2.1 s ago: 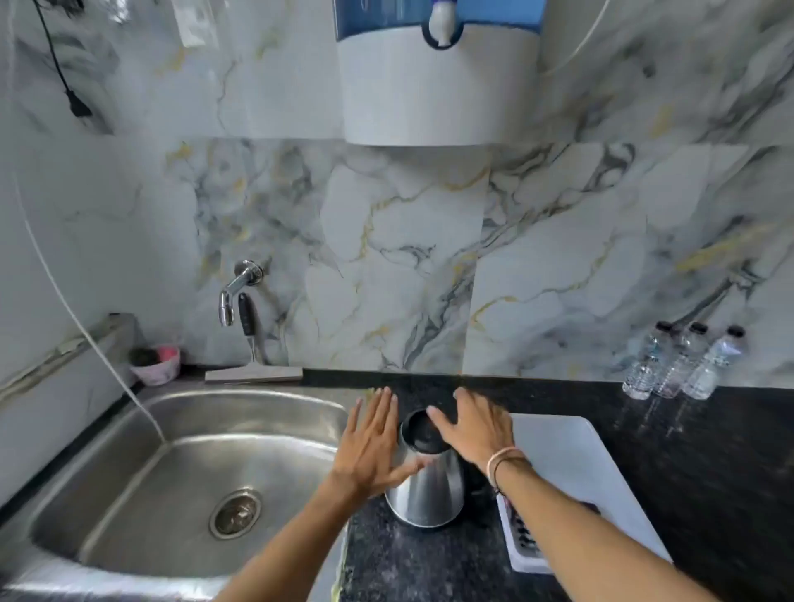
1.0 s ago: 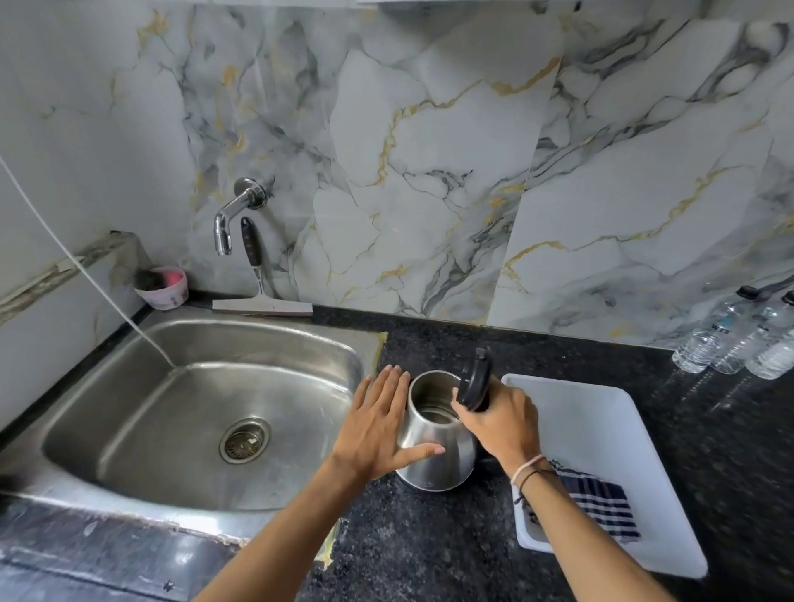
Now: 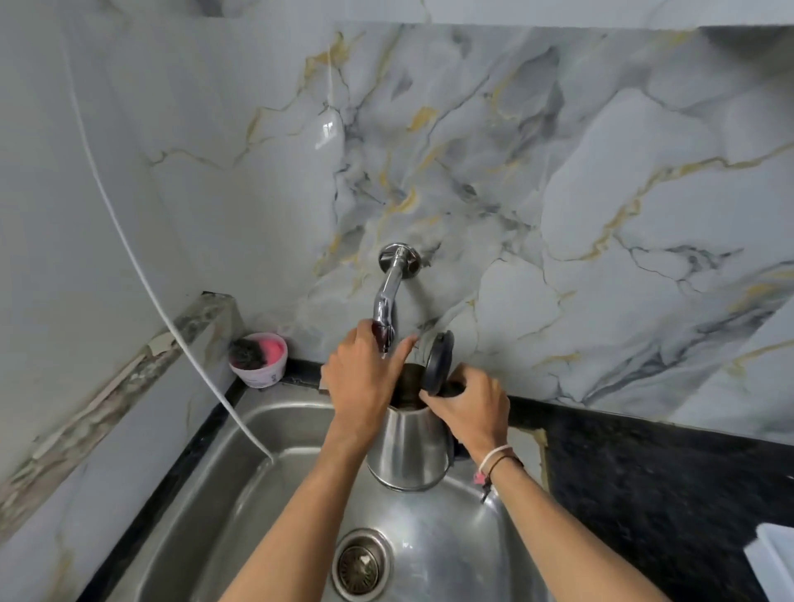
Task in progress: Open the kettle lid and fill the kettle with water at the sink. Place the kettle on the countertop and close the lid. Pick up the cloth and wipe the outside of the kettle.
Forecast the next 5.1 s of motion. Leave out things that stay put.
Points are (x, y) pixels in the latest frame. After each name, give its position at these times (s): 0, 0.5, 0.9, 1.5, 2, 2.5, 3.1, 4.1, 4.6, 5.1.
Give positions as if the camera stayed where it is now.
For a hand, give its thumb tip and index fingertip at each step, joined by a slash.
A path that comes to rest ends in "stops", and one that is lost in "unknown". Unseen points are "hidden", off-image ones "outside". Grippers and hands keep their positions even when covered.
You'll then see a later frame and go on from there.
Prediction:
steel kettle with black lid and handle: (409, 432) (395, 417) (398, 423) (404, 419) (396, 428) (446, 498) outside stops
left hand: (409, 333)/(373, 336) (380, 339)/(390, 334) (378, 329)/(394, 319) (378, 332)/(388, 318) (381, 334)/(383, 318) (432, 385)/(399, 351) outside/(662, 547) (698, 535)/(642, 479) outside outside
right hand: (417, 388)/(443, 390) (403, 372)/(428, 378) (406, 380)/(431, 383) (414, 378)/(440, 382) (402, 390)/(430, 390) (467, 459)/(492, 456) outside/(774, 601) (757, 540)/(735, 535) outside outside

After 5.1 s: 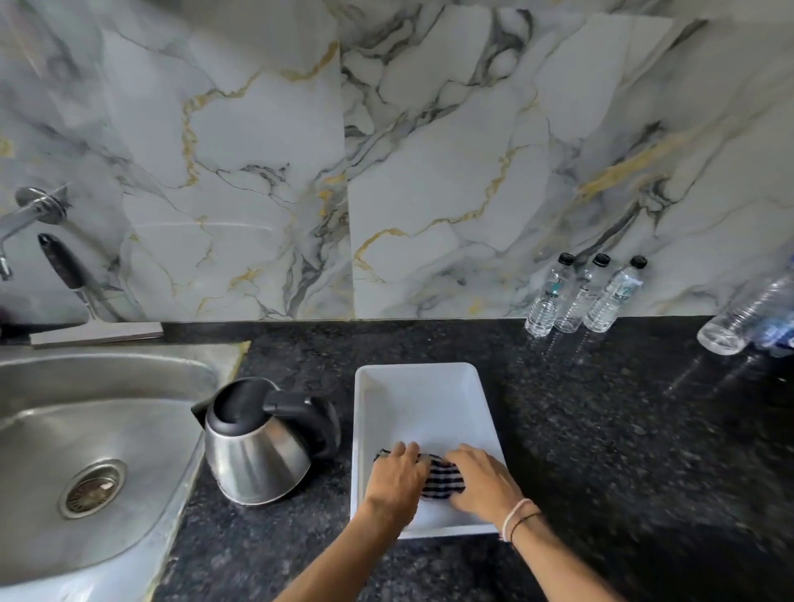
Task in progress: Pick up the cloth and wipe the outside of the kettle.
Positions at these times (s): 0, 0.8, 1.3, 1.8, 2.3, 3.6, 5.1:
dark blue and white checked cloth: (432, 477) (235, 463) (207, 442) (254, 474) (222, 422) (171, 414) (172, 339)
left hand: (405, 484)/(417, 458) (225, 495)/(225, 454) (184, 441)/(192, 419) (257, 471)/(209, 483) (211, 431)/(194, 417) (166, 391)/(207, 378) (138, 310)/(215, 304)
right hand: (449, 496)/(444, 468) (205, 369)/(233, 358) (202, 374)/(229, 341) (204, 376)/(227, 343) (208, 367)/(229, 335) (227, 338)/(240, 338) (262, 305)/(276, 313)

